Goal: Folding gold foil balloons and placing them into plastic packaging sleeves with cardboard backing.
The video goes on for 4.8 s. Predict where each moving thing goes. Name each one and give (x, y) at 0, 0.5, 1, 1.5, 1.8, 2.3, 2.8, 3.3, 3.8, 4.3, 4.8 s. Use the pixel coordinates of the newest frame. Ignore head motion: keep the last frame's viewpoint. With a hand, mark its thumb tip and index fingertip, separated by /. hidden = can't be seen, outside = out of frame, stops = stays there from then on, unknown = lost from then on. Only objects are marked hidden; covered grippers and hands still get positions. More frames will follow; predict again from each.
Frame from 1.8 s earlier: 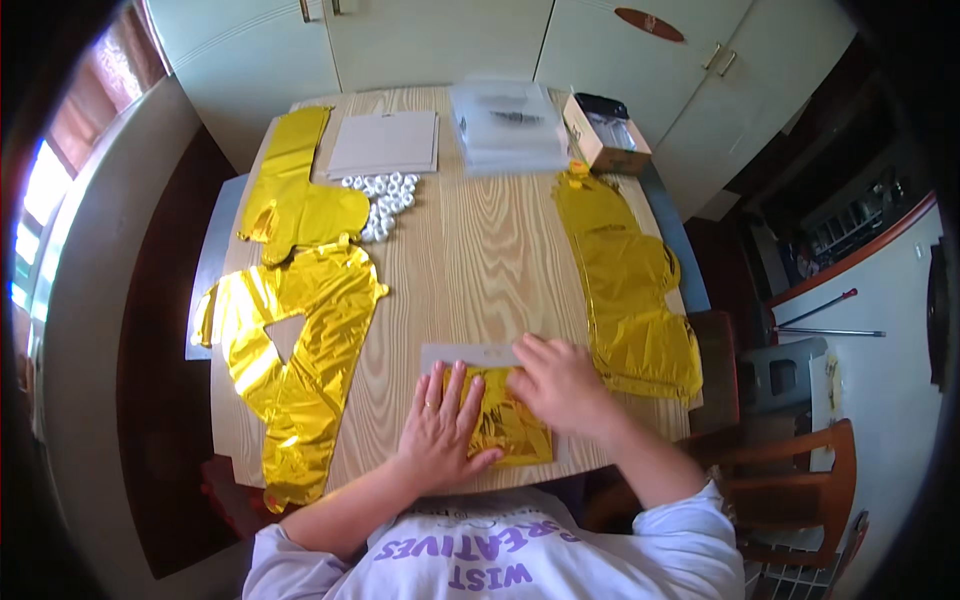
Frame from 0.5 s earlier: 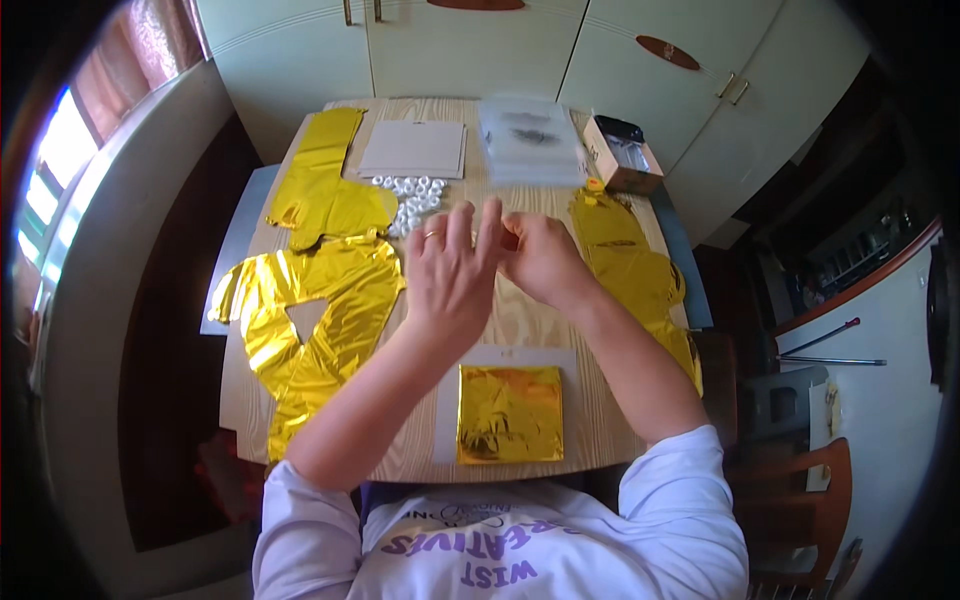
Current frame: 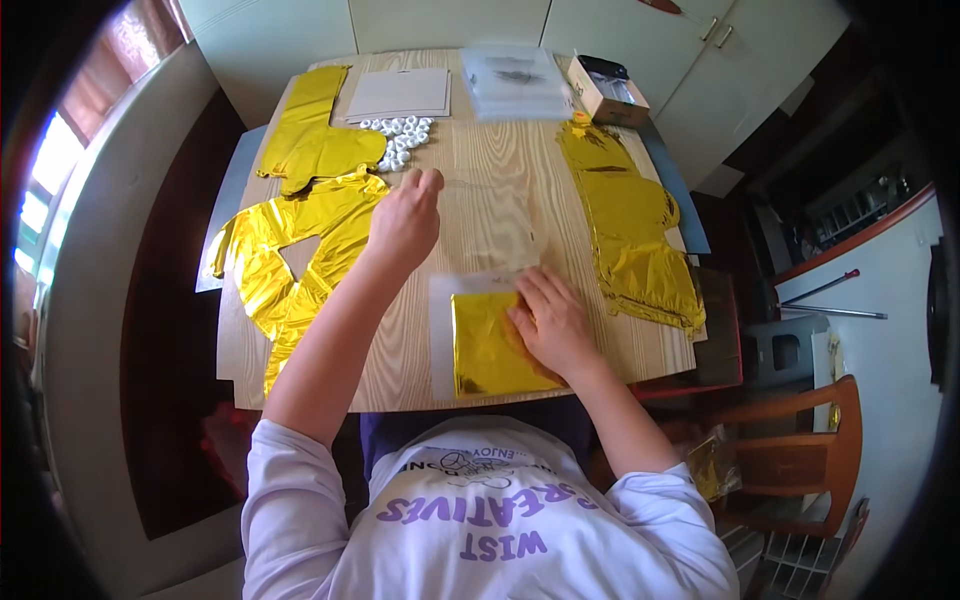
folded gold foil balloon on cardboard backing: (502, 340) (513, 389) (586, 401) (529, 376) (525, 374) (529, 364) (511, 376) (481, 427) (491, 439) (491, 379) (500, 367)
clear plastic sleeve with warning text: (486, 222) (477, 243) (490, 261) (483, 272) (492, 263) (500, 278) (503, 323) (477, 403) (489, 424) (491, 377) (502, 369)
left hand: (429, 209)/(437, 191) (456, 273)/(451, 268) (456, 287)/(452, 282) (457, 315)/(458, 313) (453, 308)/(461, 301) (466, 334)/(475, 325) (417, 344)/(414, 309) (425, 409)/(442, 396) (417, 483)/(434, 457) (444, 457)/(395, 386) (453, 447)/(407, 384)
right hand: (515, 309)/(522, 279) (600, 418)/(600, 403) (606, 433)/(599, 420) (560, 396)/(548, 388) (550, 402)/(538, 393) (548, 397)/(537, 386) (544, 405)/(528, 392) (589, 429)/(553, 414) (566, 454)/(540, 455) (549, 444)/(538, 408) (550, 441)/(543, 424)

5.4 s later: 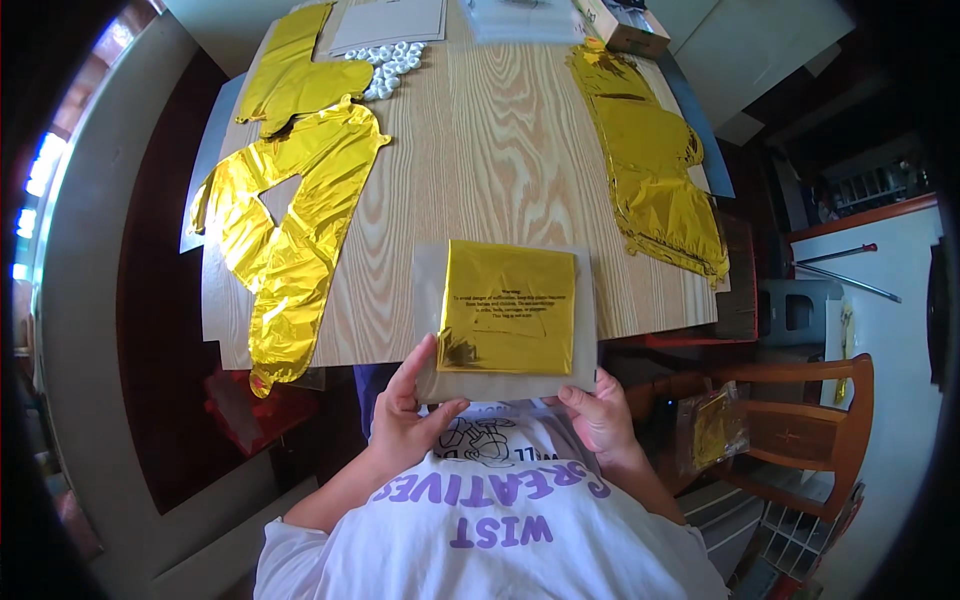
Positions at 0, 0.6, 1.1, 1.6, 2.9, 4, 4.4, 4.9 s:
folded gold foil balloon on cardboard backing: (507, 312) (503, 293) (520, 307) (515, 311) (512, 305) (501, 280) (494, 277) (488, 268)
clear plastic sleeve with warning text: (507, 316) (503, 299) (519, 312) (514, 315) (514, 309) (501, 286) (495, 283) (488, 274)
left hand: (461, 405)/(426, 333) (464, 413)/(427, 296) (509, 337)/(463, 252) (529, 324)/(525, 247) (470, 282)/(456, 228) (486, 363)/(507, 304) (475, 358)/(506, 313) (462, 343)/(464, 325)
right hand: (563, 391)/(558, 367) (555, 386)/(552, 364) (548, 384)/(535, 372) (538, 387)/(526, 385) (535, 376)/(526, 374) (523, 355)/(514, 355) (569, 366)/(594, 355) (541, 356)/(548, 321)

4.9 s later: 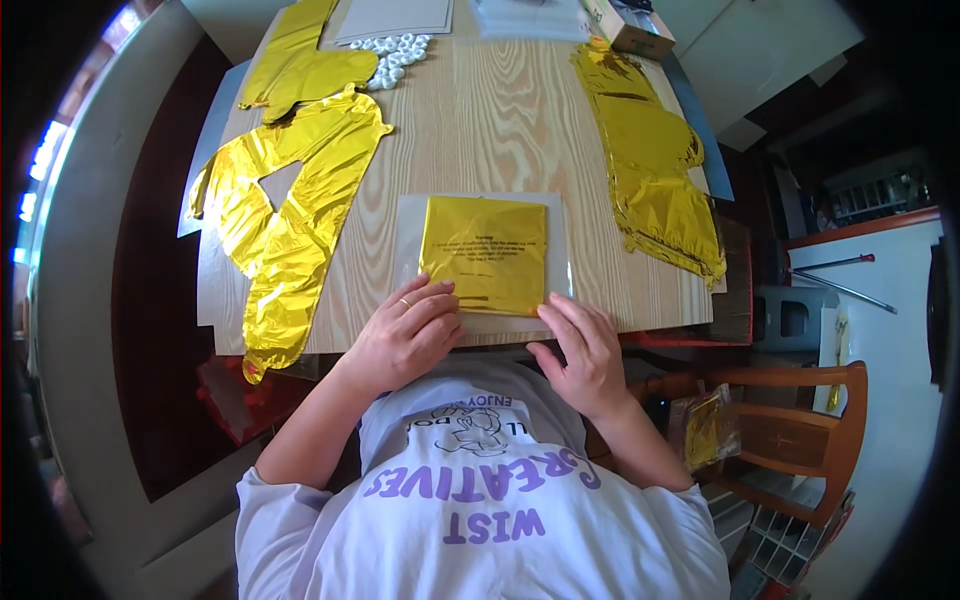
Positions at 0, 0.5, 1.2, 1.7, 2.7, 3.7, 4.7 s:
left hand: (456, 333)/(459, 314) (462, 325)/(463, 309) (469, 334)/(464, 314) (471, 333)/(467, 317) (464, 332)/(464, 321) (463, 320)/(462, 310) (499, 348)/(533, 323)
right hand: (535, 349)/(544, 313) (462, 362)/(478, 309) (510, 370)/(511, 348) (489, 79)/(490, 76) (590, 275)/(592, 267) (555, 326)/(560, 291) (578, 340)/(584, 334)

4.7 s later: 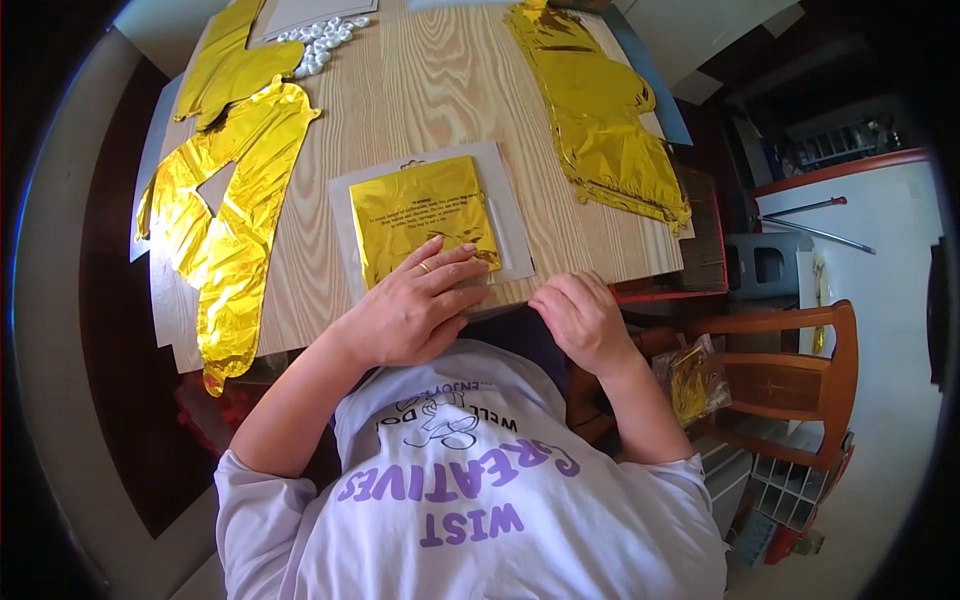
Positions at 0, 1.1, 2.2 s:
left hand: (454, 322)/(487, 291) (463, 349)/(481, 287) (463, 317)/(463, 304)
right hand: (539, 304)/(544, 296) (542, 307)/(548, 296) (484, 305)/(494, 303)

